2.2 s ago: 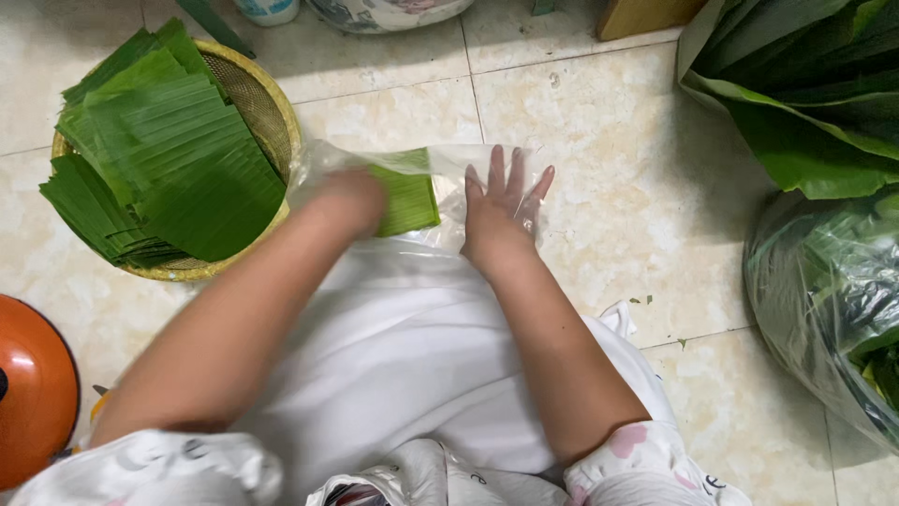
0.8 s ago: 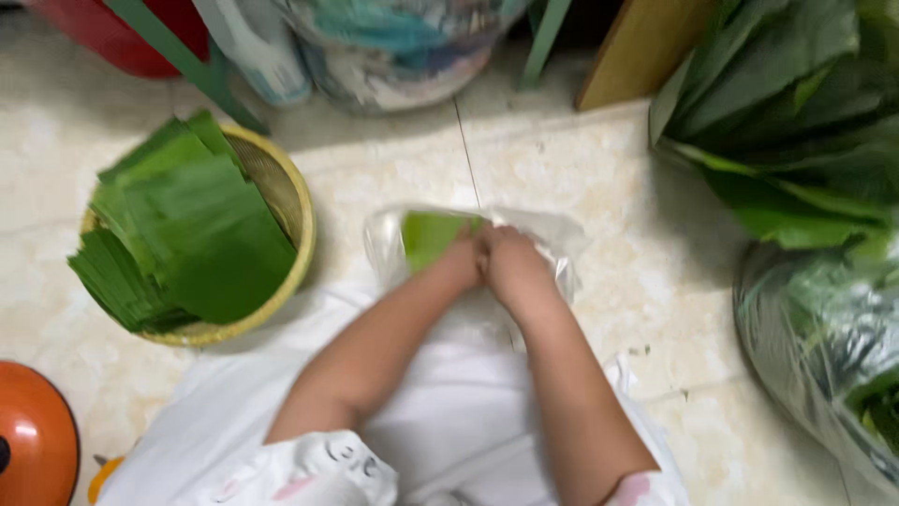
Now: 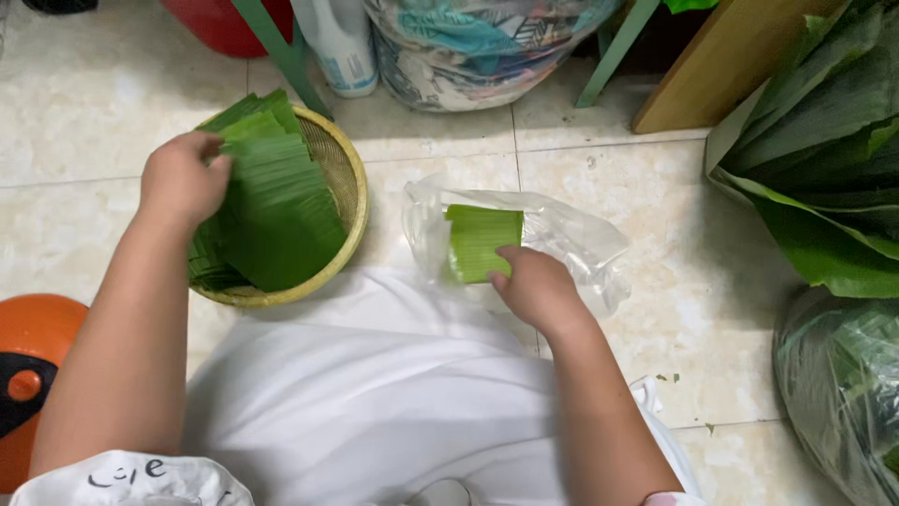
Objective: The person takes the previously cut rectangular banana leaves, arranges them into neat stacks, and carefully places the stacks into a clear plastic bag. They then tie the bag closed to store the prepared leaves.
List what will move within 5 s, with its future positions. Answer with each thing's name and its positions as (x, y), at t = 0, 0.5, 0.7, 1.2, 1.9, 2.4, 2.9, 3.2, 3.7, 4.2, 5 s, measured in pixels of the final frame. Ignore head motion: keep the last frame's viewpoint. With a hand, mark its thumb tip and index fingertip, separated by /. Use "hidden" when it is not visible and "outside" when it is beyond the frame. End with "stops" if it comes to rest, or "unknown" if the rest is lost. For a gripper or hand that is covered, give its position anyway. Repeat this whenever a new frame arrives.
clear plastic bag: (517, 246) (507, 236) (503, 230) (502, 238) (466, 198) stops
dark green banana leaf stack: (274, 211) (277, 220) (287, 235) (294, 244) (444, 276) (482, 254) (489, 248) (510, 259) (528, 236) (540, 248) (523, 232)
left hand: (226, 158)/(218, 141) (250, 204)/(239, 167) (261, 244)/(257, 228) (291, 278)/(297, 254) (430, 241)/(405, 223) (239, 148)/(240, 178) (430, 216)/(395, 245) (313, 226)/(311, 236) (501, 385)/(467, 259) (513, 293)/(480, 229) (494, 262)/(450, 213)
right hand: (495, 275)/(503, 249) (478, 284)/(484, 258) (474, 287)/(478, 258) (464, 289)/(462, 263) (458, 268)/(467, 233) (516, 256)/(515, 214) (495, 248)/(511, 218) (546, 257)/(542, 209) (579, 247)/(593, 217) (639, 274)/(645, 214) (628, 288)/(588, 191)

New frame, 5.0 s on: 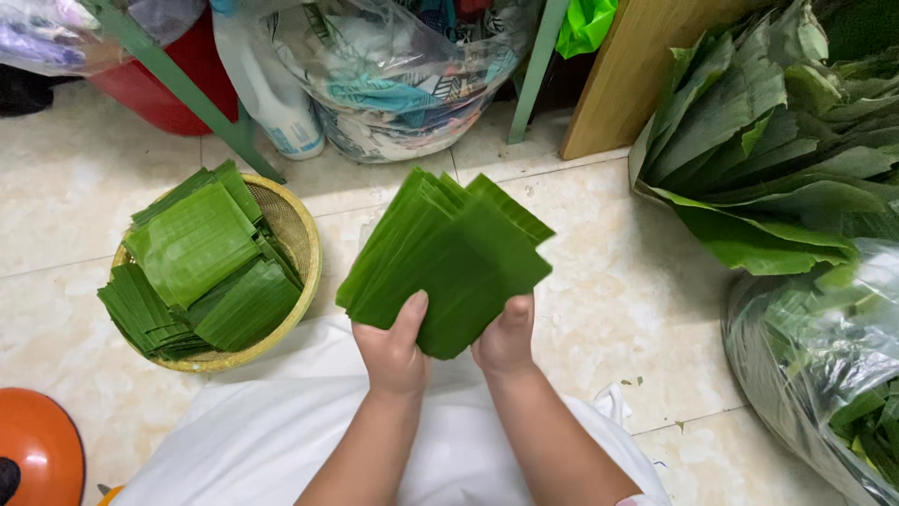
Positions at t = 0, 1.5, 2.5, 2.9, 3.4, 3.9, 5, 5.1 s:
clear plastic bag: (375, 239) (375, 239) (440, 267) (433, 276) (442, 281) (452, 266) (429, 258) (423, 257)
dark green banana leaf stack: (444, 261) (392, 244) (450, 267) (428, 277) (435, 275) (429, 267) (410, 272) (410, 272)
left hand: (425, 292)/(381, 253) (367, 270)/(365, 252) (446, 279)/(433, 265) (414, 284)/(401, 282) (416, 289)/(404, 286) (459, 289)/(457, 295) (292, 237)/(291, 224) (201, 236)/(155, 222)
right hand: (526, 297)/(492, 219) (491, 250)/(529, 211) (504, 273)/(513, 275) (451, 270)/(455, 269) (457, 276)/(476, 282) (496, 246)/(528, 222) (469, 259)/(493, 243) (468, 256)/(484, 237)

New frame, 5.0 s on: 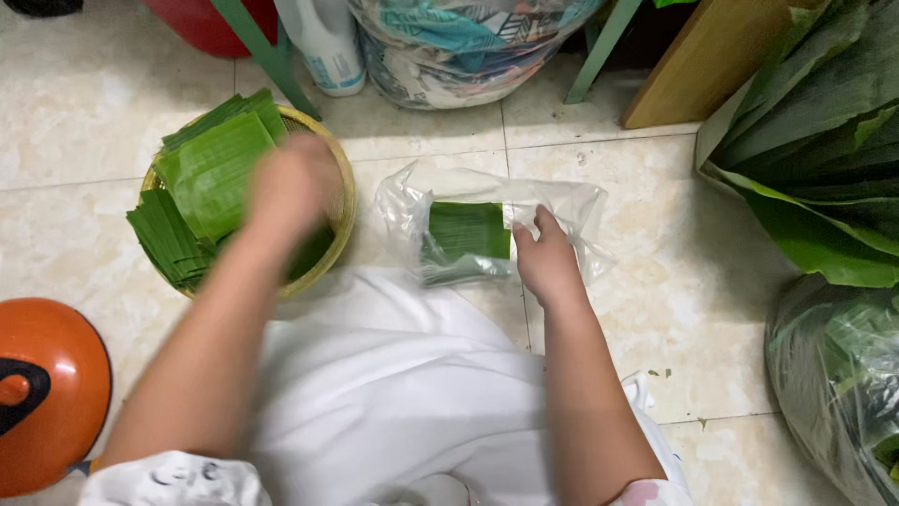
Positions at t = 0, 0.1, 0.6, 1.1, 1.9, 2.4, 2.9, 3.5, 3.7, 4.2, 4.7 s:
clear plastic bag: (492, 225) (489, 223) (476, 209) (492, 219) stops
thick bright green leaf stack: (222, 169) (238, 161) (241, 162) (254, 124) (547, 252) (523, 221) (547, 211) (512, 276) (511, 267) (517, 257) (517, 226)
left hand: (328, 180)/(327, 165) (231, 167)/(184, 146) (216, 158)/(177, 176) (238, 143)/(196, 124) (520, 354)/(452, 323) (484, 298)/(386, 240) (473, 276)/(439, 284) (510, 199)/(468, 230) (314, 131)/(332, 130) (385, 236)/(408, 199) (459, 277)/(427, 221)
right hand: (516, 227)/(542, 212) (517, 224)/(533, 204) (495, 230)/(518, 204) (433, 249)/(433, 227) (603, 238)/(583, 209) (645, 260)/(578, 204) (597, 256)/(569, 193) (525, 283)/(532, 221) (537, 277)/(541, 203) (557, 245)/(552, 198) (608, 298)/(658, 183)

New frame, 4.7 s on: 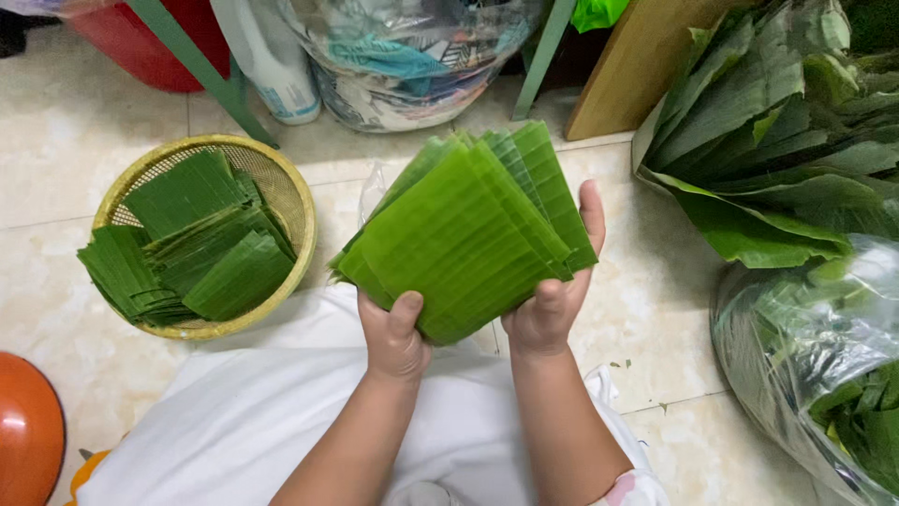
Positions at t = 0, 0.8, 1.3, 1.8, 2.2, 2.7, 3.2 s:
clear plastic bag: (374, 194) (374, 194) (374, 194) (374, 194) (456, 244) (447, 238) (438, 243)
thick bright green leaf stack: (466, 236) (453, 229) (497, 206) (440, 178) (457, 204) (453, 222) (446, 234)
left hand: (420, 288)/(387, 239) (424, 265)/(395, 247) (351, 252)/(387, 250) (403, 226)/(391, 202) (412, 232)/(429, 201) (418, 234)/(427, 225) (423, 245)/(422, 224)
right hand: (546, 290)/(584, 190) (477, 247)/(494, 206) (524, 212)/(527, 193) (531, 199)/(523, 186) (483, 247)/(490, 233) (496, 262)/(490, 277) (491, 267)/(481, 272)

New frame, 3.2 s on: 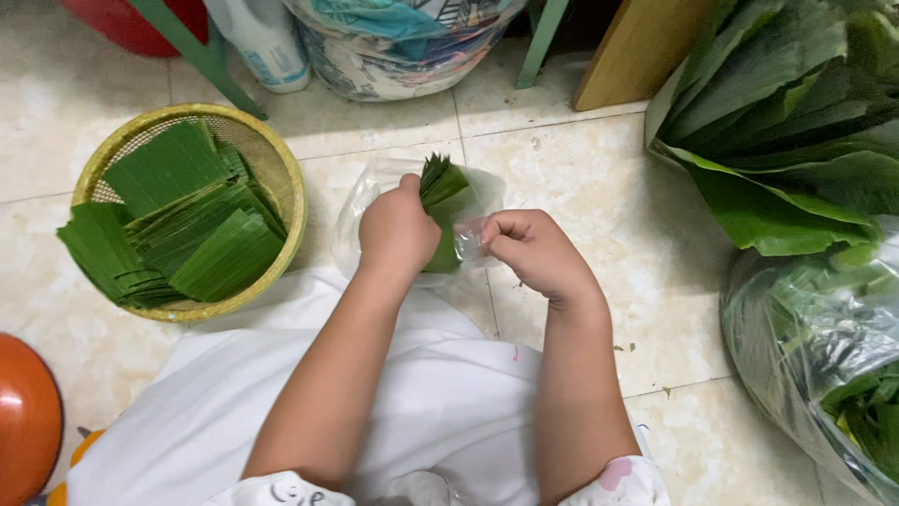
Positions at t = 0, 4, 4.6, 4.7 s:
clear plastic bag: (421, 225) (429, 190) (394, 199) (392, 198)
thick bright green leaf stack: (440, 208) (402, 241) stops
ribbed green banana leaf stack: (226, 256) (226, 256) (233, 237) (237, 238)
right hand: (487, 246)/(476, 252) (441, 205)/(461, 192) (419, 211)/(436, 193) (412, 216)/(425, 197)

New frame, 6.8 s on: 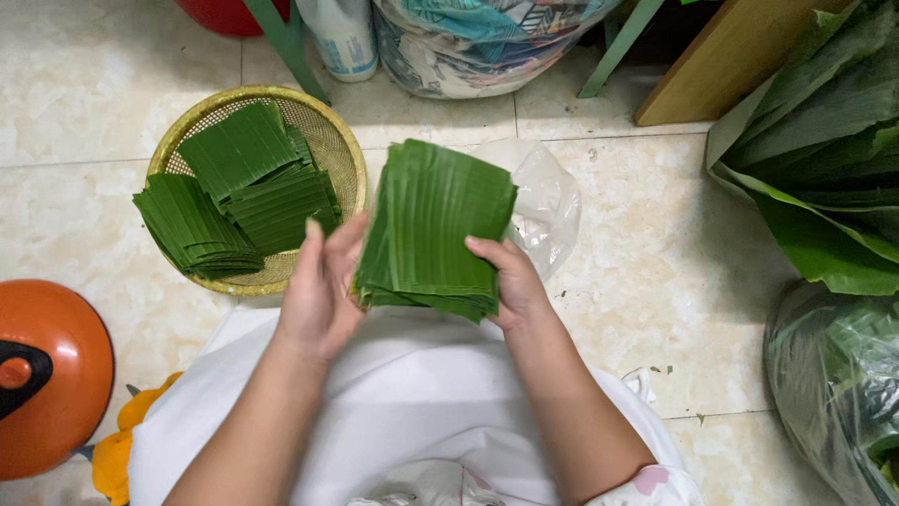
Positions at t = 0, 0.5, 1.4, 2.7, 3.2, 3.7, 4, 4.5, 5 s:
ribbed green banana leaf stack: (435, 229) (469, 205) (527, 191) (407, 269) (409, 348) (382, 255) (401, 224) (426, 220) (445, 354)
ribbed green banana leaf stack: (191, 226) (191, 226) (191, 226) (233, 255) (412, 261) (457, 216) (484, 200) (512, 194) (437, 268)
left hand: (328, 226)/(371, 219) (409, 285)/(424, 299) (444, 377)/(441, 383) (202, 264)/(188, 228) (356, 243)/(357, 244) (269, 295)/(276, 298) (466, 338)/(457, 325) (421, 336)/(423, 345) (442, 280)/(418, 233)
right hand: (460, 237)/(473, 227) (489, 230)/(492, 206) (545, 217)/(526, 199) (426, 273)/(444, 233) (435, 271)/(442, 240) (493, 239)/(475, 223) (516, 224)/(497, 208) (543, 226)/(526, 204) (468, 263)/(478, 222)

